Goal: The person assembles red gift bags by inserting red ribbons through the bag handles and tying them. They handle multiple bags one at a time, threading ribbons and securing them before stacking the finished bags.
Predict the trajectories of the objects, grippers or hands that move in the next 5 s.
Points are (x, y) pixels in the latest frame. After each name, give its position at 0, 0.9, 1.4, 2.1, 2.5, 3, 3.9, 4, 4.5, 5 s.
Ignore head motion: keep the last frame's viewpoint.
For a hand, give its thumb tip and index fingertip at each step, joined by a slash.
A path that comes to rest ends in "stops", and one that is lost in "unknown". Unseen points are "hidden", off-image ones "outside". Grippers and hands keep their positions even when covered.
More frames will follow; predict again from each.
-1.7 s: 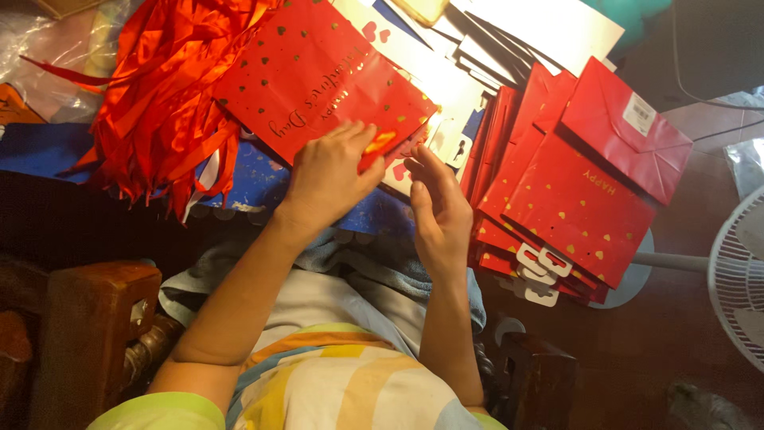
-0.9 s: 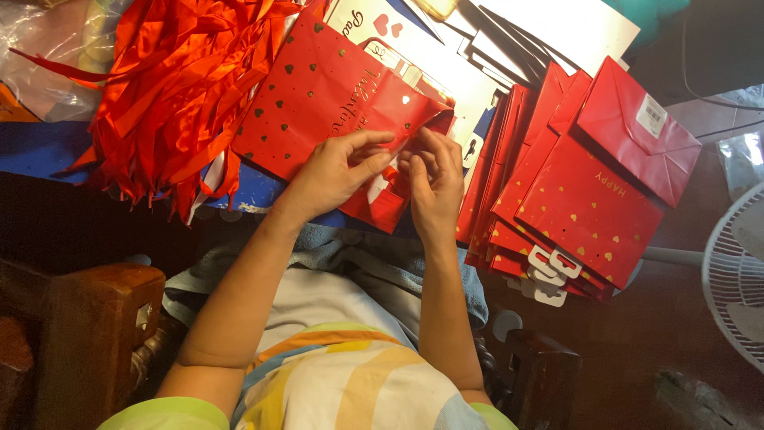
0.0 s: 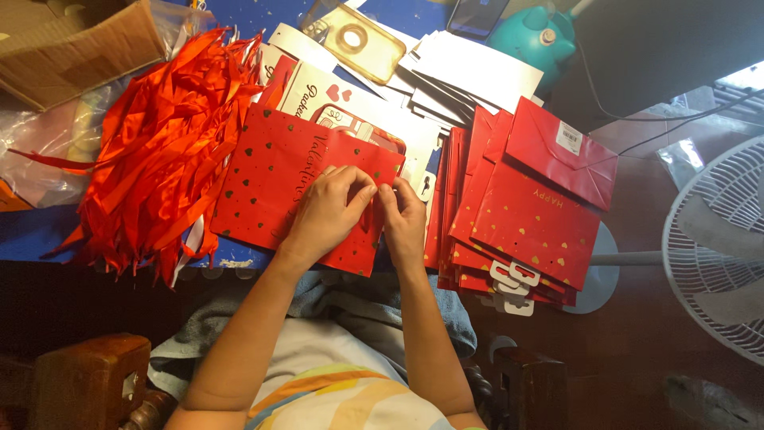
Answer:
red satin ribbon: (357, 191) (355, 193) (354, 195) (370, 192) (366, 198) (351, 182) (342, 192) (339, 192) (348, 193) (347, 192)
left hand: (372, 188)/(367, 188) (379, 191)/(369, 186) (371, 191)/(365, 189) (387, 205)/(376, 178) (373, 198)/(376, 186) (359, 172)/(356, 174) (358, 187)/(353, 183) (355, 185)/(349, 181) (364, 193)/(357, 178) (365, 188)/(359, 181)
right hand: (383, 187)/(376, 182) (399, 190)/(380, 188) (386, 189)/(375, 185) (396, 185)/(381, 200) (399, 186)/(382, 202) (396, 186)/(381, 204) (386, 189)/(376, 183) (382, 191)/(376, 184) (378, 193)/(372, 189) (377, 192)/(371, 191)

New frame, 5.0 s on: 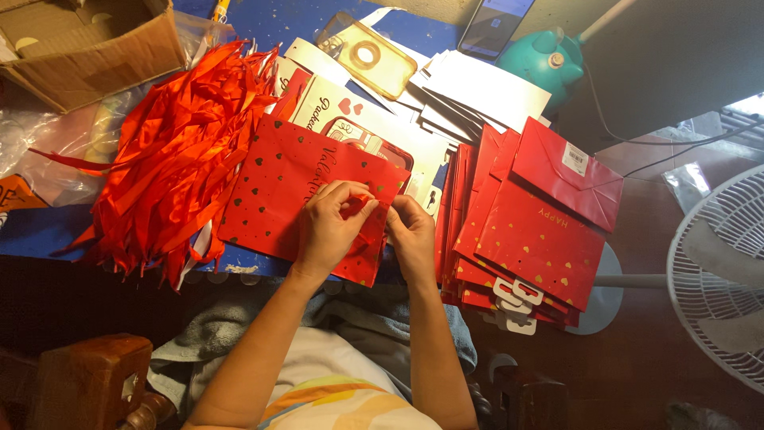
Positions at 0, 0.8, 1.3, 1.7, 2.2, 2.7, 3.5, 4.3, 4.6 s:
red Valentine's Day gift bag: (313, 199) (309, 198) (309, 197) (320, 198) (309, 185) (307, 162) stops
red satin ribbon: (356, 204) (350, 201) (349, 206) (294, 216) (306, 171) (312, 153) (308, 156) (304, 179) (303, 180)
left hand: (374, 201)/(368, 194) (365, 199)/(355, 194) (367, 202)/(366, 191) (262, 170)/(248, 158) (360, 246)/(356, 233) (352, 220)/(353, 212) (352, 212)/(353, 203) stops
right hand: (385, 206)/(379, 203) (382, 204)/(380, 203) (382, 202)/(377, 197) (387, 204)/(379, 194) (393, 215)/(388, 195) (370, 218)/(370, 207) (368, 215)/(368, 208) stops

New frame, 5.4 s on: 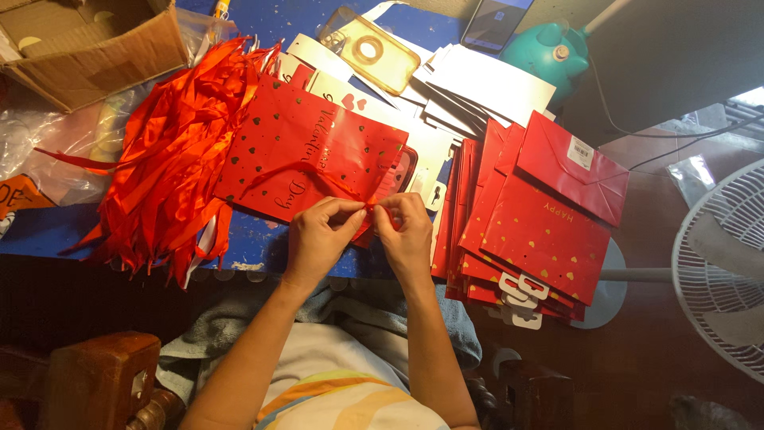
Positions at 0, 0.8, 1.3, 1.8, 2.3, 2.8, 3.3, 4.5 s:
red satin ribbon: (314, 172) (325, 175) (333, 176) (339, 181) (343, 183) (344, 184) (355, 193) (358, 199)

